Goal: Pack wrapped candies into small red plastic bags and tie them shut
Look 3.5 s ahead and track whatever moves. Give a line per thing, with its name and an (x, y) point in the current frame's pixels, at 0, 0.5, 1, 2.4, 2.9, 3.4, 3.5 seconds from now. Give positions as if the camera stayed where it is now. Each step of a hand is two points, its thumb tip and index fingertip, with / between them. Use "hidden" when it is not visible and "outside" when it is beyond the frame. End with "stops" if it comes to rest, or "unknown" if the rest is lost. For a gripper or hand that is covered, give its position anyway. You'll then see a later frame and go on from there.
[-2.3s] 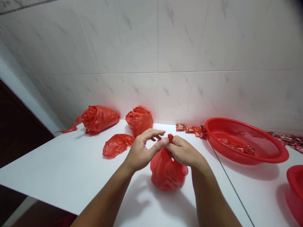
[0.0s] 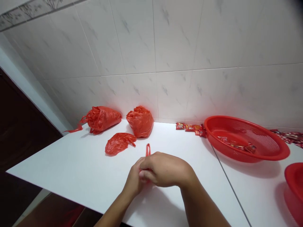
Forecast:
small red plastic bag: (119, 143) (119, 143) (119, 143) (161, 145) (165, 149) (162, 147) (163, 144)
right hand: (143, 175)/(150, 181) (170, 149)/(167, 144) (165, 149)/(162, 145) (169, 148)/(171, 154) (187, 141)/(183, 138) (169, 150)/(170, 138) (174, 148)/(174, 138)

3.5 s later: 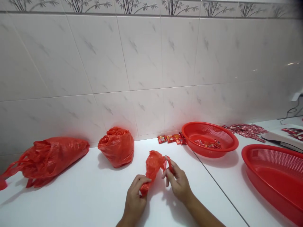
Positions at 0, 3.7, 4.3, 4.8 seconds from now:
small red plastic bag: (153, 168) (176, 195) (178, 197) (179, 203)
large red plastic colander: (276, 177) outside outside (299, 157)
left hand: (145, 186)/(151, 181) (157, 194)/(160, 187) (158, 195)/(162, 189) (161, 202)/(163, 188)
right hand: (167, 170)/(165, 157) outside unknown

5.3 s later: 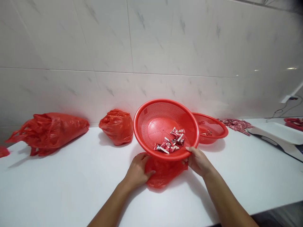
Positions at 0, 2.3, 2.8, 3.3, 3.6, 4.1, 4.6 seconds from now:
small red plastic bag: (163, 173) (156, 157) (157, 156) (157, 156) (154, 158) (147, 157) (147, 153)
large red plastic colander: (166, 129) hidden hidden (235, 149) stops
bunch of wrapped candies: (171, 142) (152, 160) (152, 160) (152, 160) (152, 160) (149, 159) (147, 155)
left hand: (152, 171)/(153, 156) (138, 154)/(133, 146) (143, 153)/(141, 144) (138, 154)/(135, 143) (131, 154)/(132, 146) (129, 155)/(128, 151) (128, 153)/(125, 147)

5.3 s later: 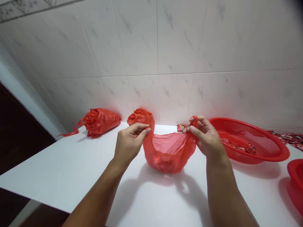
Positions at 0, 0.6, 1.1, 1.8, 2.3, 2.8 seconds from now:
small red plastic bag: (168, 153) (178, 184) (177, 185) (170, 183) (166, 185) (155, 171)
left hand: (150, 130)/(150, 128) (174, 145)/(175, 137) (161, 151)/(160, 151) (168, 164)/(168, 152) (152, 155)/(155, 163) (130, 166)/(129, 176)
right hand: (190, 127)/(191, 123) (162, 150)/(173, 157) (158, 148)/(156, 158) (171, 160)/(163, 160) (158, 157)/(155, 160) (172, 155)/(179, 162)

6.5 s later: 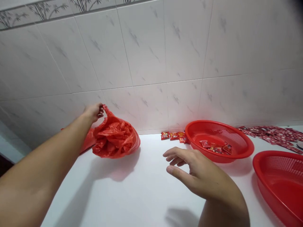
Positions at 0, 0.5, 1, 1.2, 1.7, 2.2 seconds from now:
round red bag stuffed with plastic bags: (116, 137) (123, 137) (124, 140) (125, 136) (116, 151) (129, 162)
small red plastic bag: hidden hidden hidden (118, 120) (111, 116) (133, 87)
left hand: (110, 105)/(109, 111) (120, 123)/(116, 118) (121, 135)/(118, 134) (114, 122)/(114, 123) (99, 96)/(102, 100) (136, 101)/(135, 105)
right hand: (168, 168)/(164, 160) (176, 173)/(168, 162) (174, 174)/(167, 163) (173, 175)/(167, 163) (172, 172)/(166, 163) (168, 160)/(175, 127)

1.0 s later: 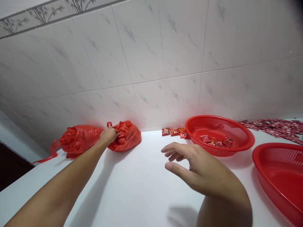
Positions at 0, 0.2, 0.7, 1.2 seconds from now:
round red bag stuffed with plastic bags: (125, 136) (126, 133) (117, 147) (126, 154)
small red plastic bag: hidden (118, 118) (111, 113) (125, 83)
left hand: (121, 132)/(118, 131) (114, 119)/(114, 121) (98, 94)/(101, 99) (128, 96)/(129, 100)
right hand: (167, 164)/(162, 155) (166, 165)/(162, 155) (166, 163)/(161, 154) (163, 152)/(170, 121)

